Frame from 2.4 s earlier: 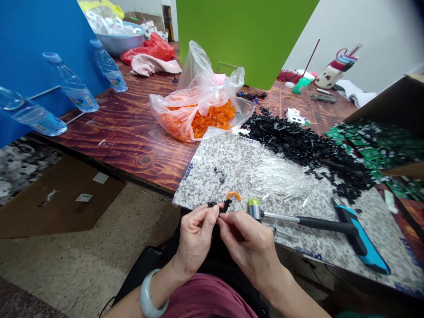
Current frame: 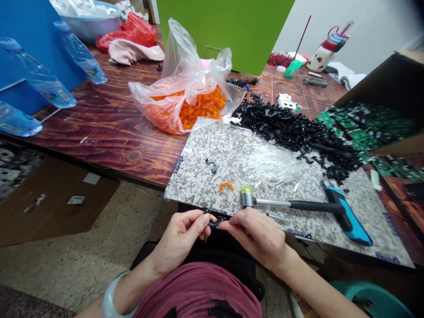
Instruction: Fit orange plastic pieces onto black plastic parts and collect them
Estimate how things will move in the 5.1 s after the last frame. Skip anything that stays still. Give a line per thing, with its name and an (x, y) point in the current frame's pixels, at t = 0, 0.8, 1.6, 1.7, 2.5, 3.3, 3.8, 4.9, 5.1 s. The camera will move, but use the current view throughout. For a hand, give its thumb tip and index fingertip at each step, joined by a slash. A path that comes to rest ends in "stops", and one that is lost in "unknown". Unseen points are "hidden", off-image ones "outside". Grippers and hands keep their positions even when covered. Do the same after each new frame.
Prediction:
black plastic part: (215, 223) (211, 213) (210, 206) (210, 207) (206, 200) (208, 198) (211, 203) (217, 212) (217, 212)
curved orange plastic piece: (227, 185) (227, 185) (227, 185) (227, 185) (224, 185) (217, 200) (214, 204) (216, 216) (216, 217)
left hand: (211, 216)/(218, 224) (209, 213)/(206, 233) (207, 210)/(215, 222) (207, 213)/(215, 225) (200, 198)/(207, 213) (205, 201)/(212, 213) (209, 208)/(218, 219) (212, 221)/(218, 232) (212, 223)/(217, 234)
right hand: (226, 228)/(231, 231) (215, 218)/(222, 228) (218, 206)/(214, 204) (216, 208)/(213, 211) (229, 181)/(232, 182) (226, 197)/(223, 197) (225, 203)/(220, 202) (222, 215)/(220, 218) (223, 216)/(219, 218)

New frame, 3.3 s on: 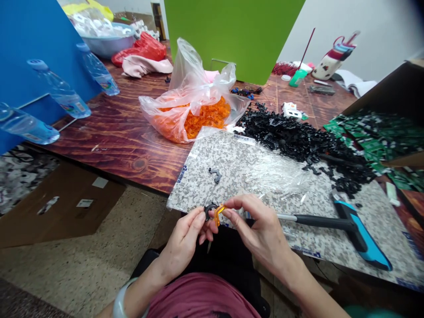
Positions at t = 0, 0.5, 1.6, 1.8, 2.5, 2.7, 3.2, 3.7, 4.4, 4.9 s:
black plastic part: (210, 209) (213, 215) (219, 224) (219, 226) (221, 226) (222, 225) (219, 224) (208, 219) (206, 220) (206, 222)
curved orange plastic piece: (219, 213) (216, 216) (218, 229) (218, 230) (219, 231) (221, 229) (220, 226) (209, 219) (207, 221) (206, 222)
small mallet with yellow tip: (295, 219) (295, 219) (295, 219) (295, 219) (295, 219) (295, 219) (295, 219) (294, 220) (284, 253) (257, 231)
left hand: (207, 212)/(214, 225) (210, 220)/(220, 232) (214, 235)/(220, 247) (213, 237)/(218, 248) (215, 238)/(218, 251) (217, 235)/(220, 247) (214, 230)/(218, 242) (205, 221)/(208, 232) stops
right hand: (228, 210)/(225, 209) (227, 216)/(222, 215) (224, 229)/(222, 231) (225, 230)/(221, 232) (227, 231)/(223, 234) (229, 230)/(224, 232) (243, 226)/(240, 217) (268, 216)/(265, 211) (263, 249)/(247, 234) (248, 232)/(236, 223)

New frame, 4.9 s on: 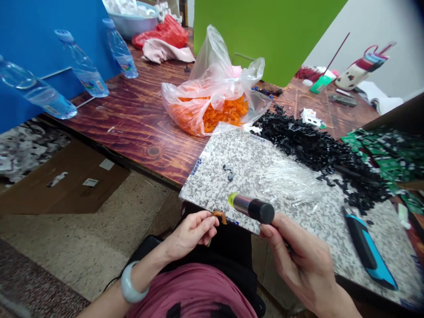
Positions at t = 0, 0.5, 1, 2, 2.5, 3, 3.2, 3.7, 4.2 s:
black plastic part: (219, 216) (219, 215) (225, 227) hidden hidden hidden hidden hidden hidden
curved orange plastic piece: (220, 216) (220, 216) (226, 230) hidden hidden hidden hidden hidden hidden
small mallet with yellow tip: (278, 231) (275, 240) (290, 216) (289, 211) stops
black plastic part: hidden hidden hidden hidden (335, 175) (331, 181) (297, 219) (252, 234) (240, 221)
left hand: (220, 218)/(219, 227) (221, 219)/(219, 227) (219, 234)/(228, 234) (222, 243)/(227, 237) unknown
right hand: (270, 231)/(259, 221) (247, 227)/(238, 216) (261, 207)/(257, 198) unknown

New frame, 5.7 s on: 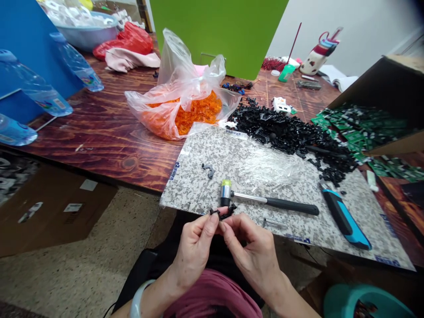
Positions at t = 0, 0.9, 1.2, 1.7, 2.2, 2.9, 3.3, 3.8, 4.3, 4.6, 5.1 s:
black plastic part: (223, 213) (226, 214) (226, 215) (222, 216) (218, 219) (223, 230) (221, 228) (210, 251) (228, 246) (233, 239) (218, 254)
left hand: (218, 216)/(228, 209) (224, 219)/(233, 233) (224, 221)/(232, 232) (219, 219)/(225, 232) (216, 224)/(216, 243) (220, 224)/(224, 232) (216, 224)/(222, 230) (205, 248)/(200, 241) (224, 261)/(223, 254) (233, 247)/(238, 249) (215, 253)/(221, 268)
right hand: (224, 227)/(221, 232) (224, 228)/(224, 239) (224, 227)/(224, 239) (226, 231)/(226, 233) (225, 229)/(229, 230) (227, 245)/(235, 234) (226, 238)/(228, 229) (215, 263)/(216, 266) (242, 265)/(238, 266) (248, 255)/(237, 253) (225, 254)/(220, 256)

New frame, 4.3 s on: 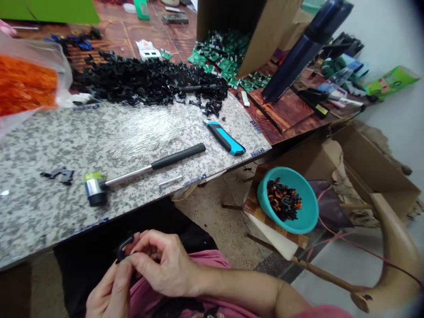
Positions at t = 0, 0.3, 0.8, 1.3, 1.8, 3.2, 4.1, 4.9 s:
black plastic part: (124, 248) (118, 242) (99, 275) (66, 294) (42, 264) outside outside outside
left hand: (131, 263)/(141, 250) (114, 252)/(136, 243) (88, 279)/(116, 280) (73, 296)/outside (18, 276)/(58, 280) outside outside/(6, 279) outside/(30, 275)
right hand: (128, 262)/(130, 263) (137, 245)/(131, 250) (100, 270)/(109, 271) (59, 291)/(77, 301) (88, 148)/(99, 152) (20, 115)/(43, 114) (41, 154)/(33, 152) (40, 158)/(58, 157)

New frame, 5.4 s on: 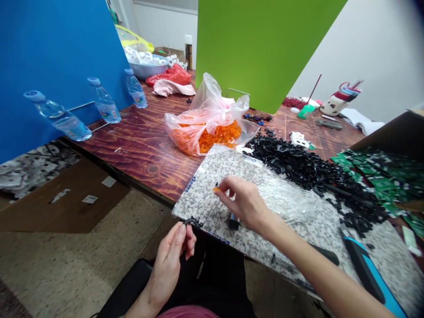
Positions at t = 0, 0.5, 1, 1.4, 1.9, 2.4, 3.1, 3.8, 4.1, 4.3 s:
black plastic part: (192, 222) (182, 226) (189, 222) (197, 224) (202, 224) (203, 227) (208, 231) (213, 241) (214, 243) (214, 244)
curved orange plastic piece: (216, 190) (205, 210) (200, 222) (199, 226) (202, 228) (203, 229) (207, 235) (213, 245) (214, 248) (214, 248)
left hand: (187, 225)/(192, 240) (175, 229)/(182, 243) (181, 229)/(194, 239) (199, 233)/(204, 240) (201, 236)/(206, 245) (203, 237)/(206, 248) (203, 241)/(208, 253) (210, 250)/(216, 266) (210, 253)/(217, 268) (211, 254)/(220, 266)
right hand: (217, 191)/(221, 194) (209, 203)/(210, 202) (210, 221)/(211, 223) (208, 229)/(209, 230) (212, 232)/(212, 233) (213, 231)/(213, 232) (214, 237)/(212, 222) (220, 244)/(216, 249) (220, 247)/(218, 253) (222, 248)/(219, 257)

